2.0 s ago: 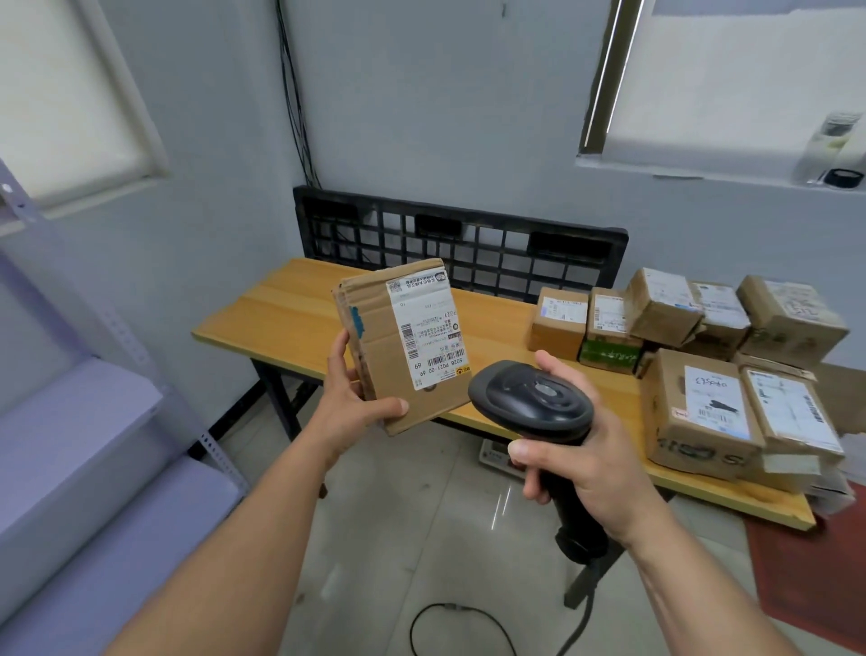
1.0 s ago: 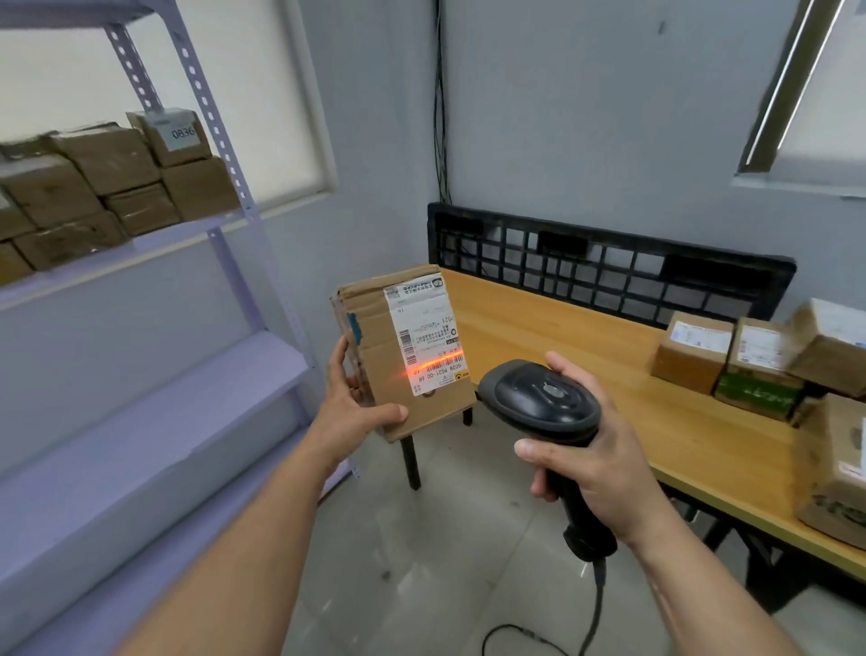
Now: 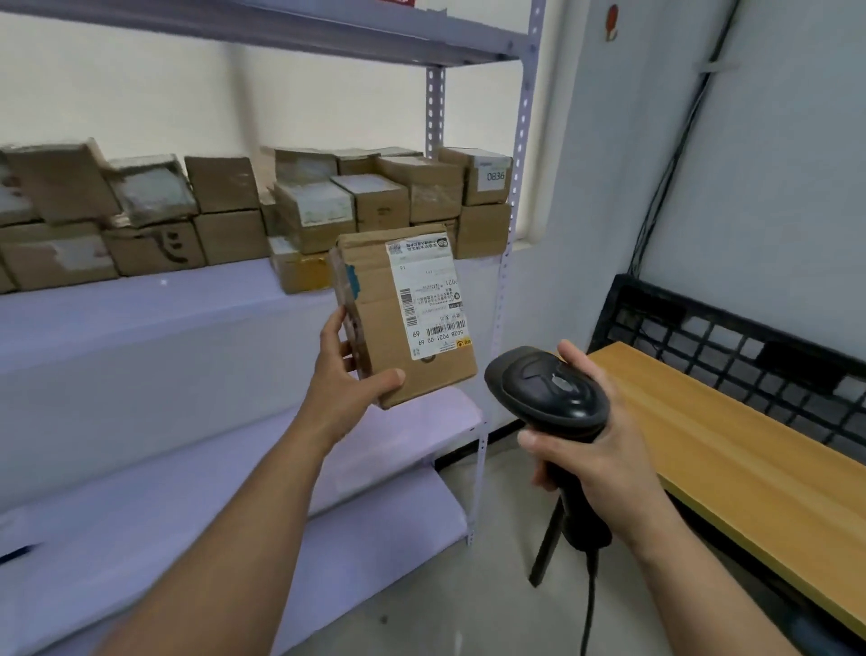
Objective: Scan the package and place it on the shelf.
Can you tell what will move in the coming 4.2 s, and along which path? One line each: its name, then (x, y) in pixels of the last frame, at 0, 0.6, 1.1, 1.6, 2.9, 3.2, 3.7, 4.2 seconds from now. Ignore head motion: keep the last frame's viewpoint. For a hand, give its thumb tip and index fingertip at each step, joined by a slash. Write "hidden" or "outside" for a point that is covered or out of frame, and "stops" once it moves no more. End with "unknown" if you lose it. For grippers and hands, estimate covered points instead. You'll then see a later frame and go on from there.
black handheld barcode scanner: (559, 415) (355, 347) (358, 334) (364, 343) outside outside outside outside
cardboard box with white label and teal tape patch: (403, 314) (197, 249) (213, 256) (216, 252) hidden hidden hidden hidden
left hand: (399, 369)/(347, 302) (194, 277)/(139, 245) (224, 264)/(163, 224) (223, 289)/(160, 248) (840, 616)/(787, 547) outside outside outside
right hand: (520, 443)/(553, 346) (327, 372)/(345, 287) (332, 359)/(351, 277) (338, 368)/(357, 288) outside outside outside outside

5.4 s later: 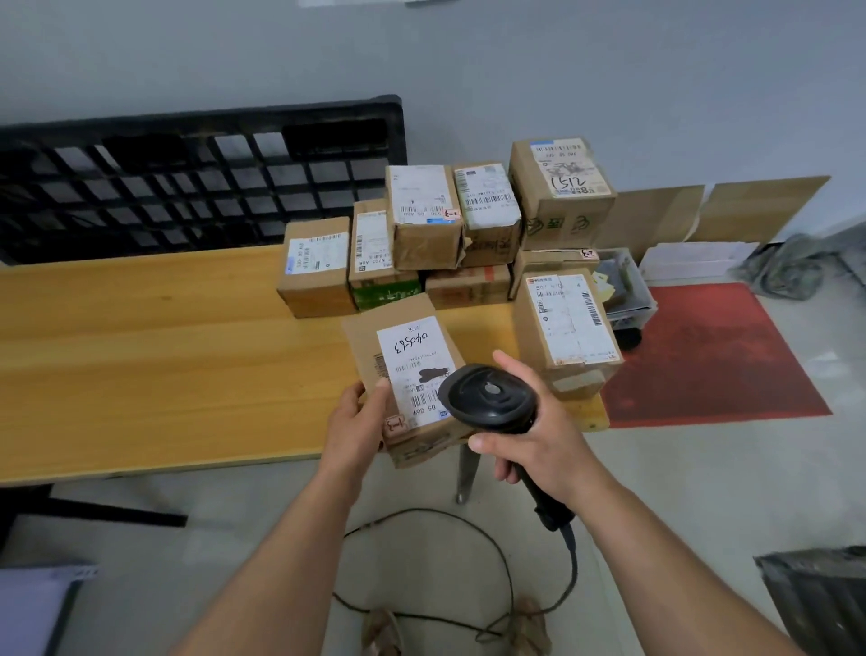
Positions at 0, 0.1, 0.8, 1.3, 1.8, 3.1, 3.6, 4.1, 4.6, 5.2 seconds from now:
black handheld barcode scanner: (499, 415) (492, 416) (379, 431) (283, 492) (298, 539) hidden hidden hidden hidden hidden
cardboard box with black lettering and label marked 040563: (406, 379) (401, 375) (285, 319) (214, 312) (181, 332) outside hidden hidden hidden hidden
left hand: (385, 380)/(380, 377) (372, 380)/(359, 371) (271, 409)/(195, 324) (188, 414)/(97, 320) (162, 449)/(52, 355) unknown
right hand: (470, 444)/(488, 354) (461, 445)/(481, 353) (339, 468)/(369, 338) (228, 548)/(270, 381) (239, 605)/(277, 418) unknown

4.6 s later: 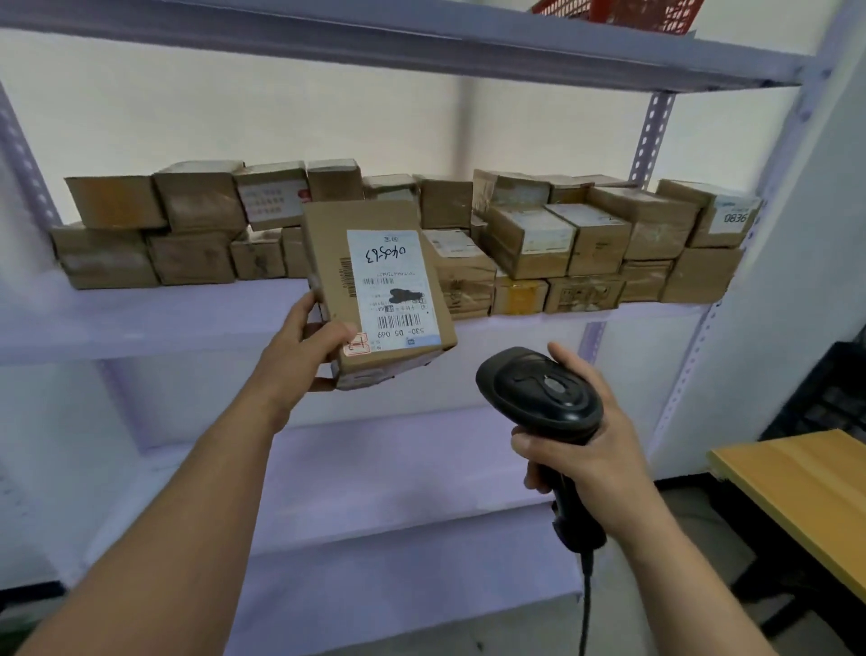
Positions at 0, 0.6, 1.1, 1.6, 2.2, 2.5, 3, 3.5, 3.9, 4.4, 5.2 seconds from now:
black handheld barcode scanner: (551, 419) (471, 375) (484, 369) (496, 393) outside outside hidden hidden hidden hidden hidden
cardboard box with black lettering and label marked 040563: (379, 289) (371, 280) (370, 273) stops
left hand: (346, 325)/(331, 284) (343, 254)/(320, 239) (365, 284)/(315, 240) (364, 310)/(304, 270) (602, 552)/(573, 493) outside outside unknown
right hand: (515, 450)/(544, 349) (441, 402)/(469, 317) (454, 393)/(485, 309) (464, 416)/(498, 331) outside/(814, 583) outside unknown

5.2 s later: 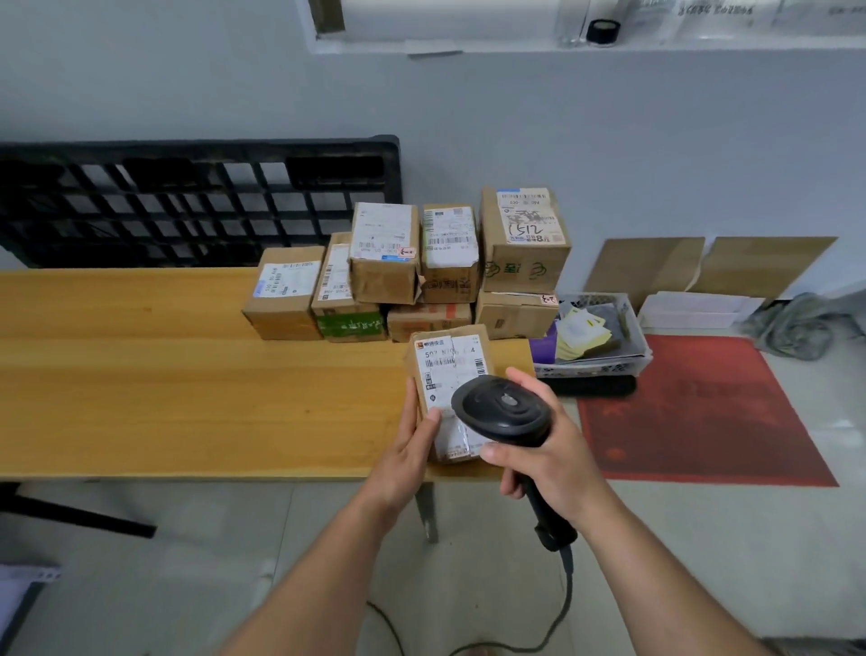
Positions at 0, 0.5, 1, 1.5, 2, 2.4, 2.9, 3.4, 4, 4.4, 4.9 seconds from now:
black handheld barcode scanner: (513, 429) (295, 492) outside outside outside hidden hidden hidden hidden hidden hidden
small cardboard box with large label and white side sticker: (451, 390) (224, 432) outside outside outside outside hidden hidden hidden hidden hidden
left hand: (444, 398)/(410, 364) (238, 502)/(153, 403) outside outside outside outside unknown
right hand: (478, 455)/(501, 370) (241, 548)/(275, 398) outside outside outside unknown

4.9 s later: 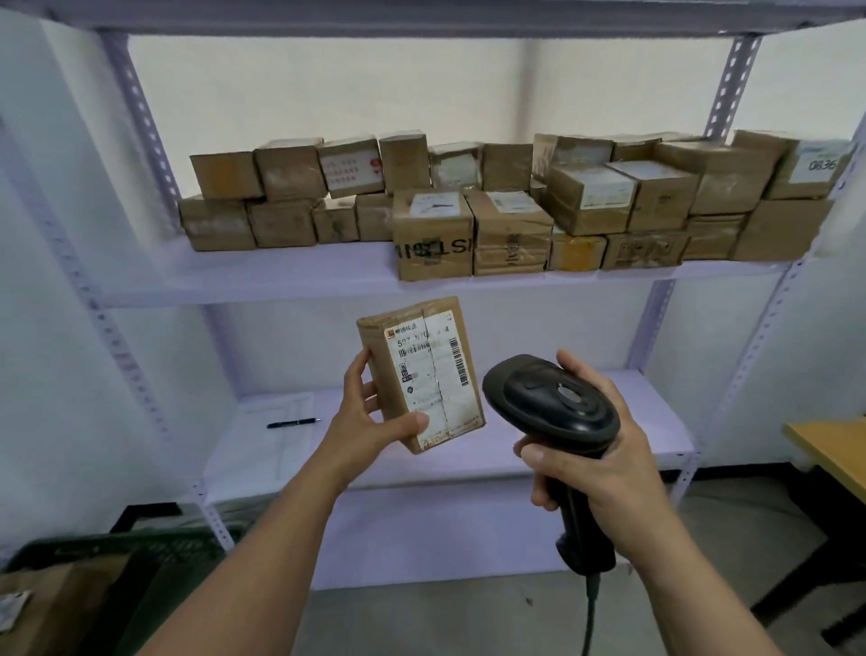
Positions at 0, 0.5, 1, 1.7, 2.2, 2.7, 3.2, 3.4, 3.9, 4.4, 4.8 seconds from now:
black handheld barcode scanner: (562, 430) (423, 332) (428, 321) (440, 323) (542, 409) outside hidden hidden hidden hidden hidden
small cardboard box with large label and white side sticker: (422, 373) (312, 235) (336, 214) (347, 222) (346, 224) hidden hidden hidden hidden hidden hidden
left hand: (426, 415)/(374, 343) (321, 273)/(285, 228) (326, 205)/(319, 185) (356, 232)/(322, 192) (451, 369)/(436, 334) (809, 594)/(768, 515) outside outside unknown
right hand: (522, 459)/(549, 357) (392, 364)/(420, 276) (400, 345)/(427, 269) (414, 347)/(444, 272) (501, 430)/(551, 342) outside unknown

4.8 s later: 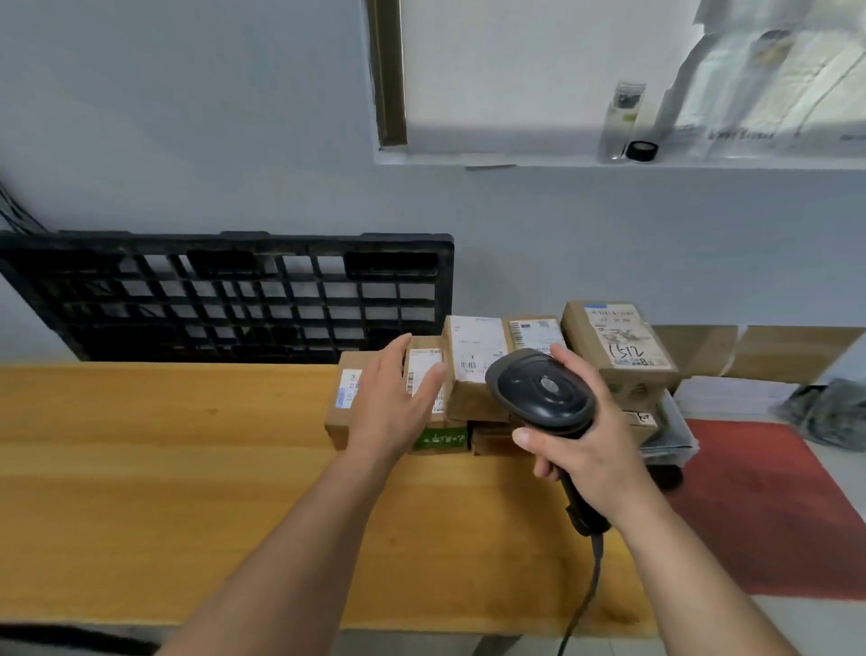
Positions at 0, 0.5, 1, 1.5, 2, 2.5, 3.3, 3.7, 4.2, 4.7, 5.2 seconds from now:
black handheld barcode scanner: (552, 410) (544, 375) (512, 379) (385, 380) (233, 435) (182, 471) (4, 634) outside outside hidden hidden
small cardboard box with blue-cornered white label: (475, 364) (477, 363) (439, 348) (273, 330) (164, 354) (128, 375) outside outside outside hidden hidden
left hand: (440, 360)/(407, 328) (459, 349)/(441, 343) (434, 376)/(404, 330) (296, 404)/(207, 312) (201, 431)/(87, 340) (160, 449)/(46, 361) (22, 528)/outside outside outside unknown
right hand: (512, 434)/(546, 344) (513, 393)/(537, 322) (479, 399)/(505, 321) (345, 411)/(369, 297) (167, 503)/(220, 324) (94, 545)/(172, 363) outside/(26, 490) outside outside unknown

